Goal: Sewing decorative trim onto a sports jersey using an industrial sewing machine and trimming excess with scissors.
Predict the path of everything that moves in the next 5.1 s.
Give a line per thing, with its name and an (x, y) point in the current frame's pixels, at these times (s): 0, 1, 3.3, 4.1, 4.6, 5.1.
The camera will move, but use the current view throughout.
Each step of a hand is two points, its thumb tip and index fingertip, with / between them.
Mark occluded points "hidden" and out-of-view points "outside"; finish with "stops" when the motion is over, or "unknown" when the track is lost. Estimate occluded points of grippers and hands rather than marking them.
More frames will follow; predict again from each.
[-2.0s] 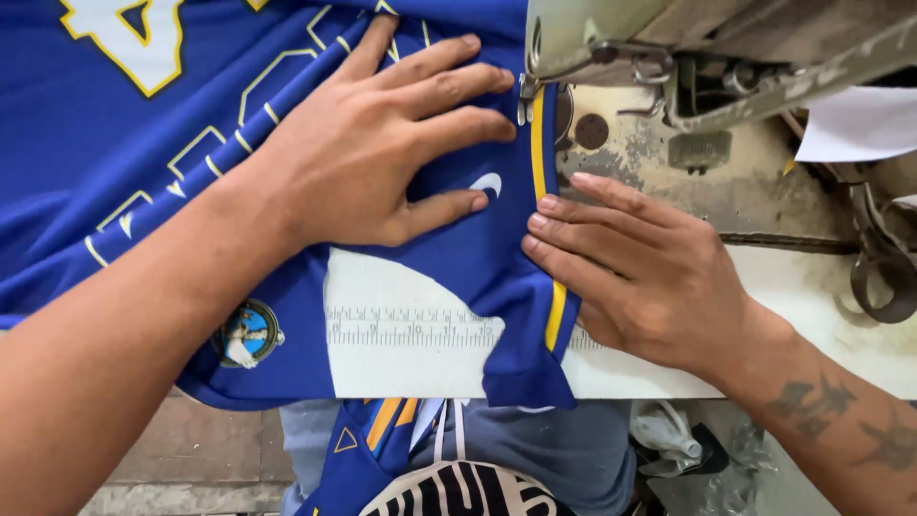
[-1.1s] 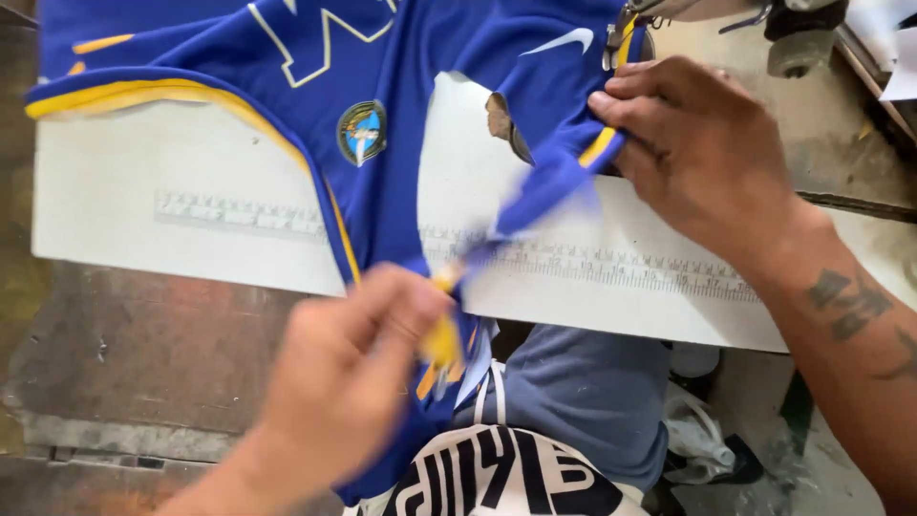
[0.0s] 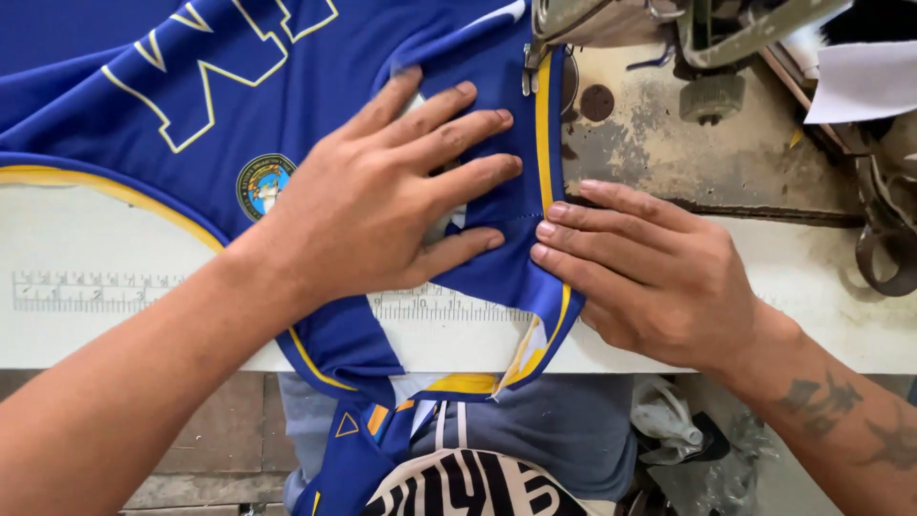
blue jersey front panel with yellow trim and AJM 14 print: (258, 115) (215, 75) (105, 61) (196, 235) (186, 199) (184, 167)
left hand: (503, 235)/(512, 165) (509, 303)/(478, 313) unknown
right hand: (559, 298)/(533, 254) (563, 153)/(520, 129) (512, 198)/(519, 136) (525, 308)/(509, 267) (535, 286)/(513, 252) (538, 224)/(520, 197)

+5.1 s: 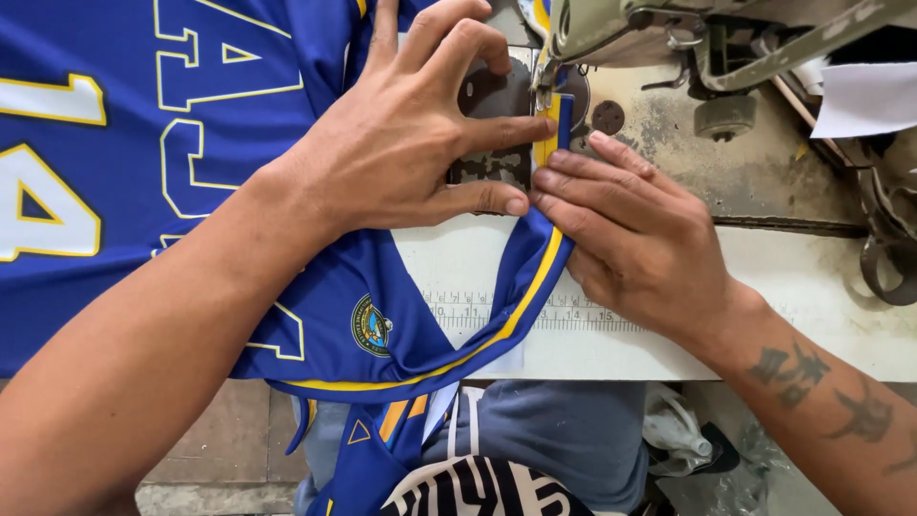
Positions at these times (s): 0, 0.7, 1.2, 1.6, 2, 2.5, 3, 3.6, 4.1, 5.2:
blue jersey front panel with yellow trim and AJM 14 print: (215, 179) (200, 260) (226, 275) (230, 259) (297, 264) (241, 236) (381, 280) (384, 272) (377, 247) (348, 259)
left hand: (533, 210)/(545, 124) (567, 322)/(553, 292) (517, 248)/(530, 199) (517, 236)/(519, 195) (513, 179)/(518, 135) (396, 379)/(406, 382) (538, 246)/(552, 188) (489, 152)/(527, 115) (487, 131)/(518, 98) (514, 236)/(525, 171)
right hand: (553, 232)/(535, 207) (565, 307)/(534, 255) (563, 281)/(535, 248) (566, 268)/(535, 238) (564, 210)/(533, 186) (562, 186)/(529, 144) (606, 340)/(552, 281) (575, 265)/(541, 222) (566, 203)/(531, 169) (592, 315)/(549, 272)

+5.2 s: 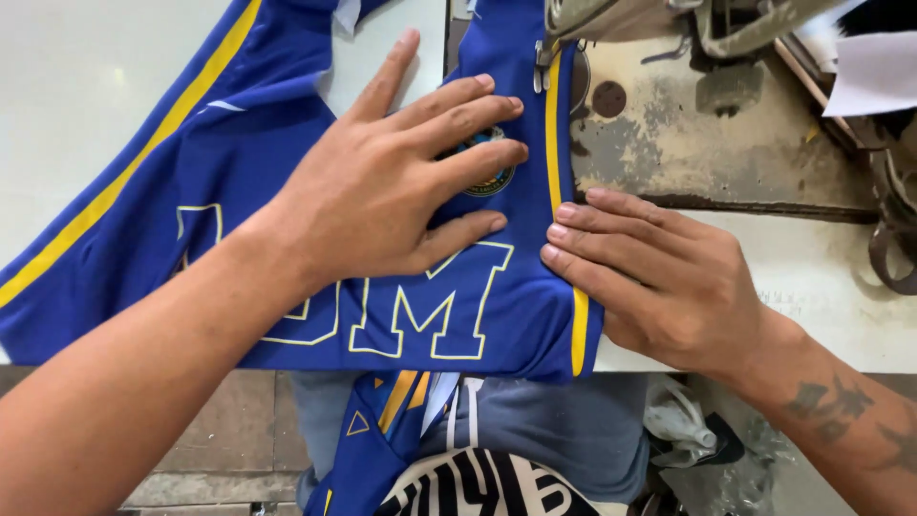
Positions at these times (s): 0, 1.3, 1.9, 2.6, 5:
blue jersey front panel with yellow trim and AJM 14 print: (337, 244) (345, 201) (319, 168) (337, 150) outside
left hand: (508, 220)/(519, 152) (426, 228)/(399, 99) (497, 206)/(519, 146) (401, 190)/(368, 43) outside
right hand: (586, 299)/(544, 256) (607, 294)/(563, 270) (588, 271)/(547, 248) (543, 255)/(532, 188) unknown

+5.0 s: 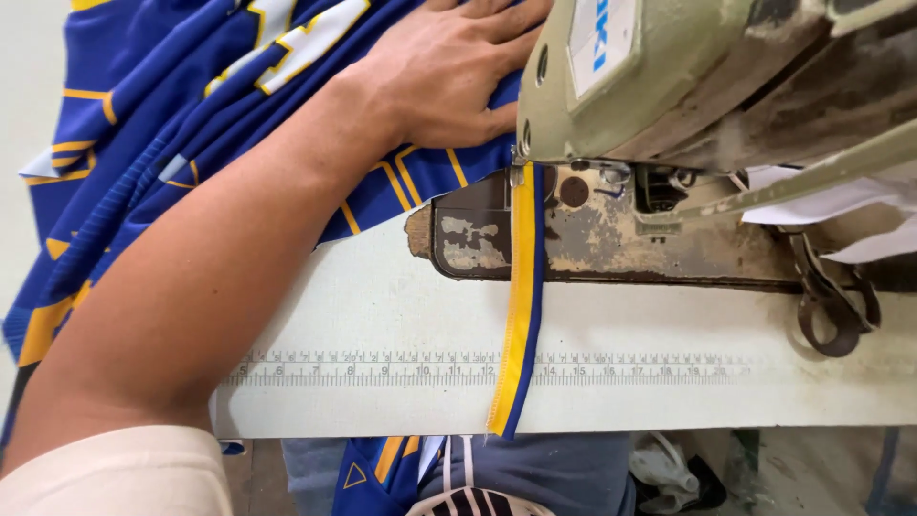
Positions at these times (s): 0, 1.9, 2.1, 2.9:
blue jersey front panel with yellow trim and AJM 14 print: (215, 107) (192, 349) (205, 341) (207, 333)
large metal scissors: (820, 284) hidden (687, 497) (518, 497)
left hand: (555, 105)/(574, 16) (443, 359)/(439, 292) (489, 396)/(489, 313) (463, 373)/(411, 286)

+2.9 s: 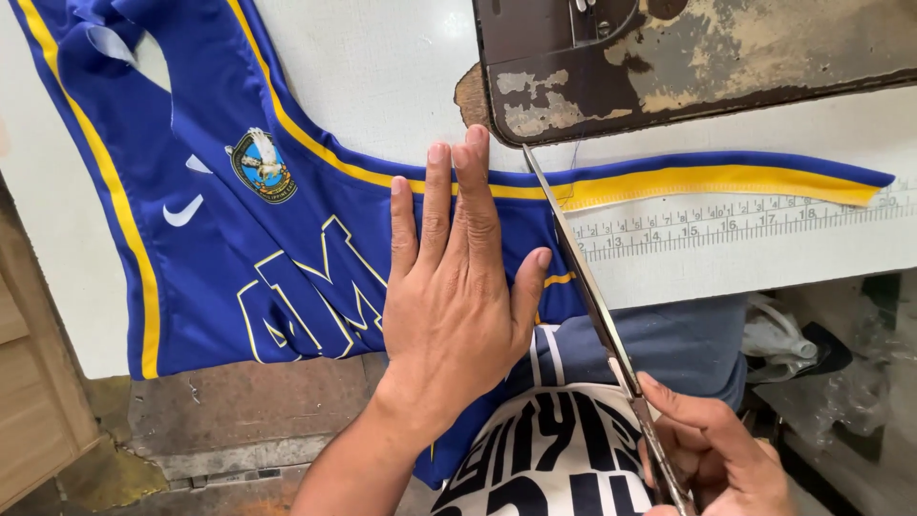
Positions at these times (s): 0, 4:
blue jersey front panel with yellow trim and AJM 14 print: (279, 244) (320, 122)
large metal scissors: (623, 365) (838, 317)
left hand: (545, 250)/(471, 159) (608, 280)/(546, 96)
right hand: (623, 499)/(644, 385) (876, 347)/(871, 367)

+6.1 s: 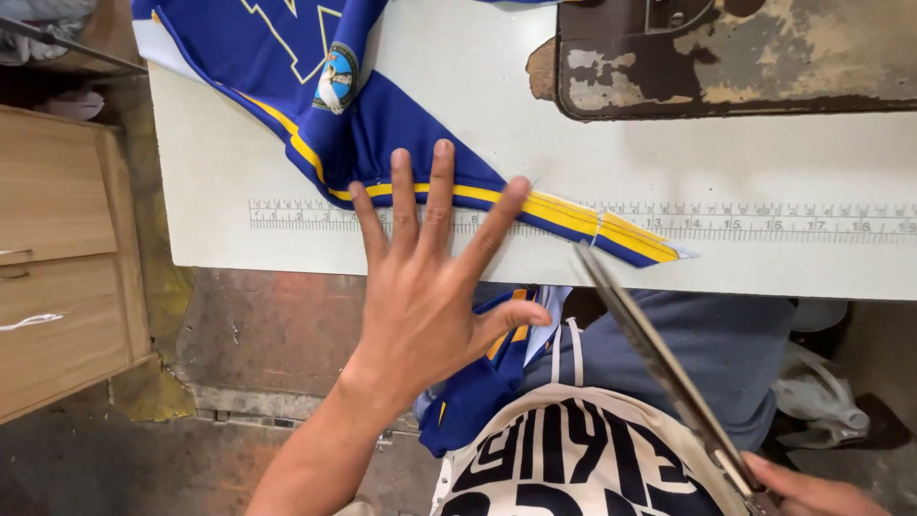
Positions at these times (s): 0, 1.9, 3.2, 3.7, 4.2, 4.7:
blue jersey front panel with yellow trim and AJM 14 print: (337, 100) (449, 292) (664, 398) stops
blue jersey back panel with name and number 14: (480, 380) hidden (317, 238) (458, 266) (501, 137) (458, 118)
left hand: (548, 318)/(511, 186) (465, 345)/(500, 307) outside (166, 13)/outside outside outside

